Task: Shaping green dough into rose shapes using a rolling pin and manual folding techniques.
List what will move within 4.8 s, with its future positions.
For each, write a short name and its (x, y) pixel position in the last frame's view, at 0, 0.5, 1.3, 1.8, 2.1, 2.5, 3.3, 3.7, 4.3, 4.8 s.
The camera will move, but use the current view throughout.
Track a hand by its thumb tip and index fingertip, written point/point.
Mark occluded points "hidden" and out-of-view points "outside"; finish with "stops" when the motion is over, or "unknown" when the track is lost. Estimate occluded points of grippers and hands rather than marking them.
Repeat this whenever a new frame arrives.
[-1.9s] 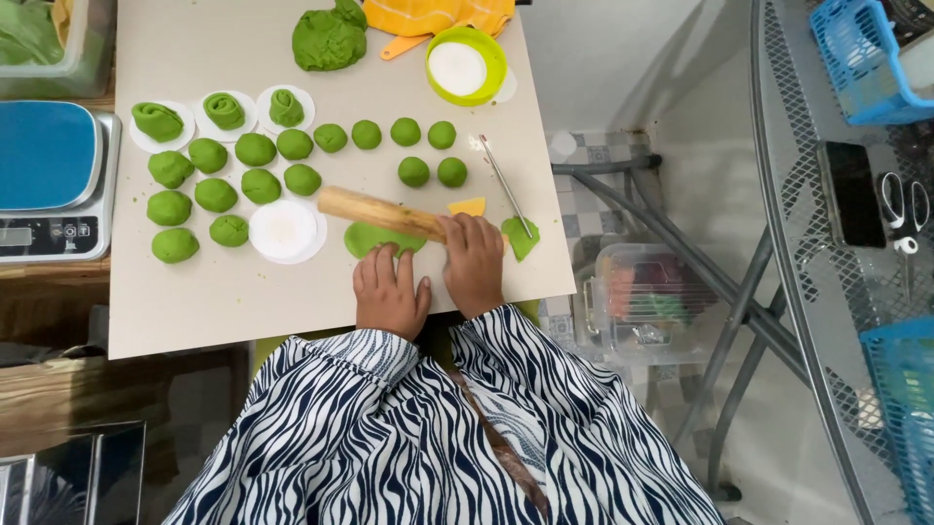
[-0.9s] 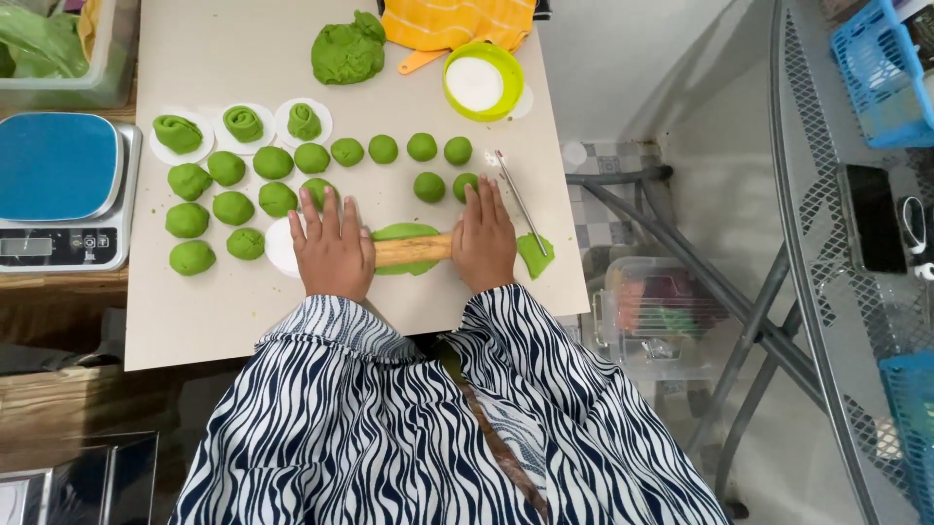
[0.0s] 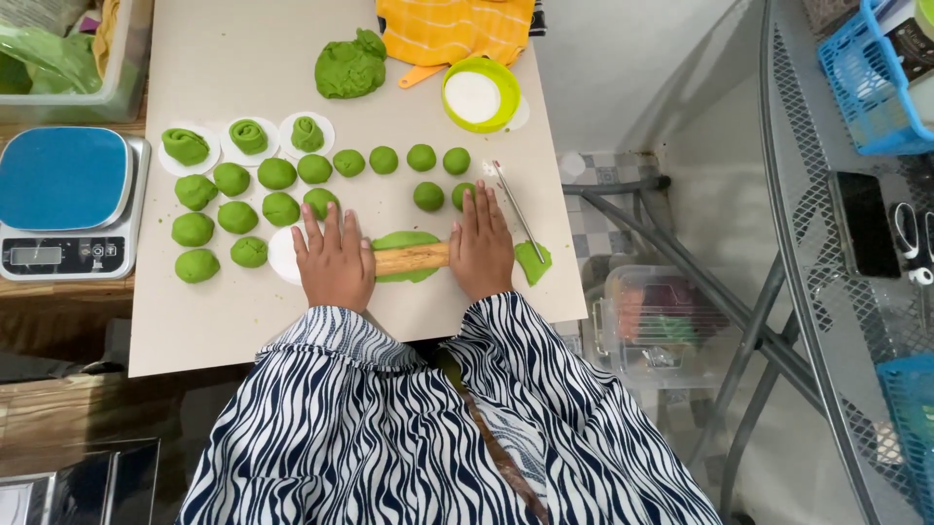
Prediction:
left hand: (364, 241)/(350, 213) (363, 235)/(352, 208) (364, 250)/(350, 216) (361, 238)/(347, 203) (360, 248)/(344, 209) (360, 241)/(345, 203) (359, 237)/(344, 198) (361, 247)/(345, 207) (358, 248)/(343, 205) (358, 216)/(344, 179)
right hand: (456, 224)/(465, 191) (455, 220)/(466, 186) (458, 234)/(469, 200) (458, 224)/(469, 188) (456, 233)/(468, 197) (457, 226)/(469, 190) (455, 223)/(468, 188) (457, 233)/(469, 197) (455, 232)/(468, 197) (453, 203)/(469, 166)

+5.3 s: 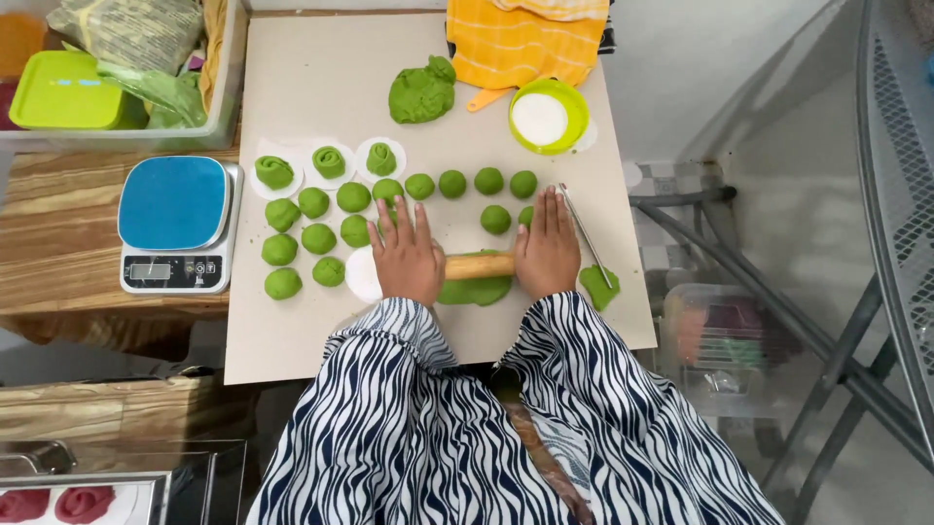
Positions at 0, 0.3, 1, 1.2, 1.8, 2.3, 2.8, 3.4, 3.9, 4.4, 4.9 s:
left hand: (431, 242)/(418, 204) (433, 269)/(420, 228) (433, 260)/(421, 223) (432, 231)/(419, 196) (433, 233)/(418, 197) (437, 266)/(422, 230) (436, 266)/(419, 228) (436, 255)/(419, 220) (443, 252)/(434, 206) (436, 234)/(425, 198) (440, 237)/(431, 197)
right hand: (523, 228)/(540, 194) (526, 256)/(540, 221) (525, 249)/(540, 215) (520, 220)/(541, 187) (520, 225)/(540, 191) (524, 259)/(540, 224) (523, 254)/(540, 219) (522, 244)/(538, 210) (520, 246)/(538, 212) (511, 227)/(530, 188) (515, 228)/(536, 188)

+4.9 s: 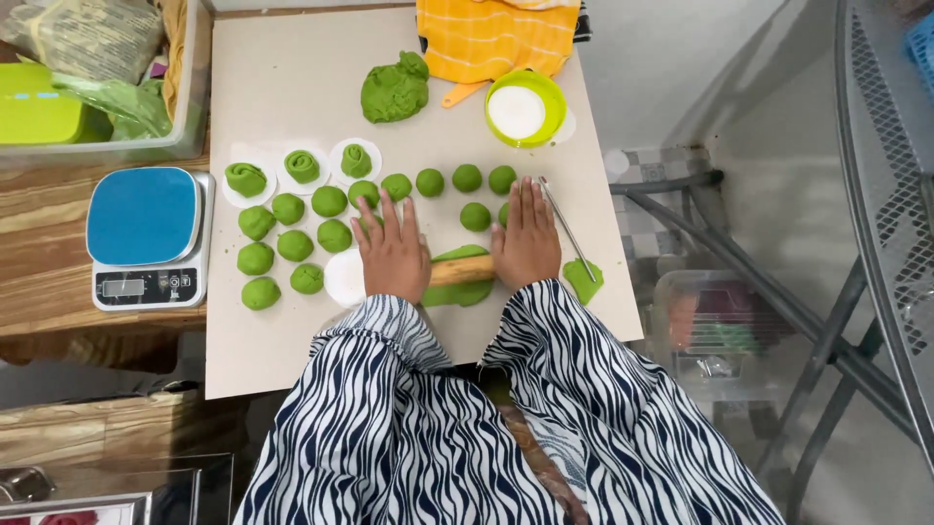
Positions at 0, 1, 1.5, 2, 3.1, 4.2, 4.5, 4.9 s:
wooden rolling pin: (460, 270) (462, 291) (465, 295) (453, 254) (458, 279) (455, 295) (453, 278) (457, 304)
left hand: (418, 241)/(407, 200) (421, 277)/(413, 235) (424, 289)/(413, 249) (411, 212)/(401, 171) (420, 266)/(410, 227) (417, 282)/(410, 241) (411, 249)/(404, 210) (417, 298)/(410, 257)
right hand: (496, 227)/(515, 185) (503, 263)/(516, 227) (506, 278)/(519, 240) (495, 200)/(512, 161) (499, 252)/(512, 213) (494, 275)/(507, 237) (492, 244)/(509, 204) (495, 292)/(510, 255)

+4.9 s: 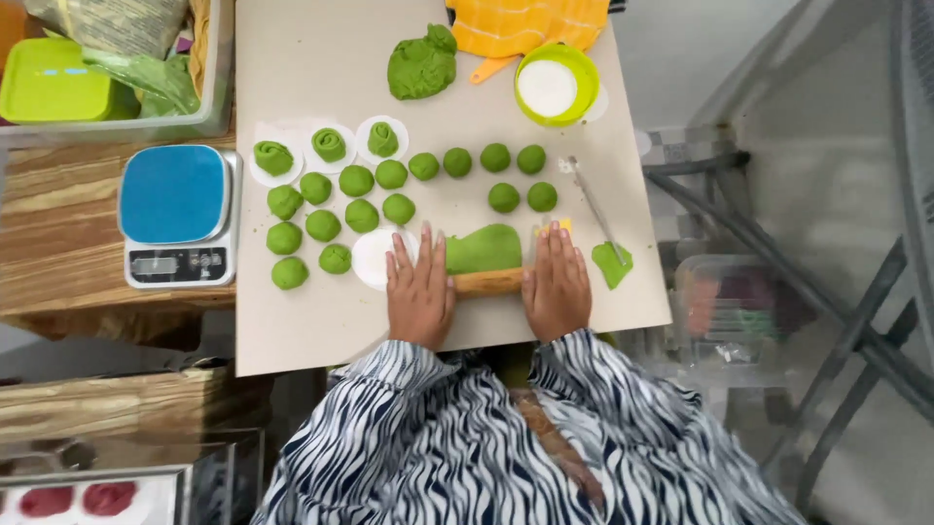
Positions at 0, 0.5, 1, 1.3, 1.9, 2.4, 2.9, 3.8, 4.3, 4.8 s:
wooden rolling pin: (487, 283) (484, 266) (483, 264) (485, 279) (476, 234) (483, 260) (482, 256) (487, 273) (487, 256) (487, 267)
left hand: (448, 277)/(441, 236) (444, 245)/(431, 204) (441, 240)/(426, 202) (448, 274)/(434, 233) (433, 192)/(418, 149) (445, 240)/(432, 201) (447, 234)/(433, 198) (453, 269)/(440, 233) (447, 224)/(434, 185) (445, 245)/(437, 203)
right hand: (526, 272)/(542, 234) (524, 239)/(541, 202) (523, 235)/(538, 200) (524, 267)/(538, 232) (512, 178)/(535, 141) (521, 233)/(537, 196) (518, 228)/(534, 190) (521, 265)/(537, 228) (520, 206)/(537, 168) (526, 228)/(542, 189)

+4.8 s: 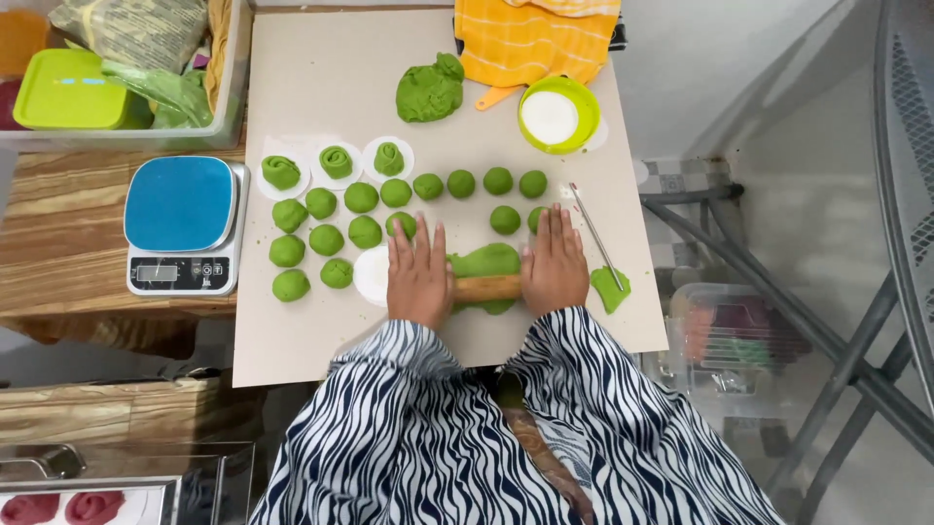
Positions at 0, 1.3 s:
left hand: (446, 265)/(439, 224) (452, 289)/(440, 250)
right hand: (526, 251)/(542, 214) (525, 276)/(540, 241)

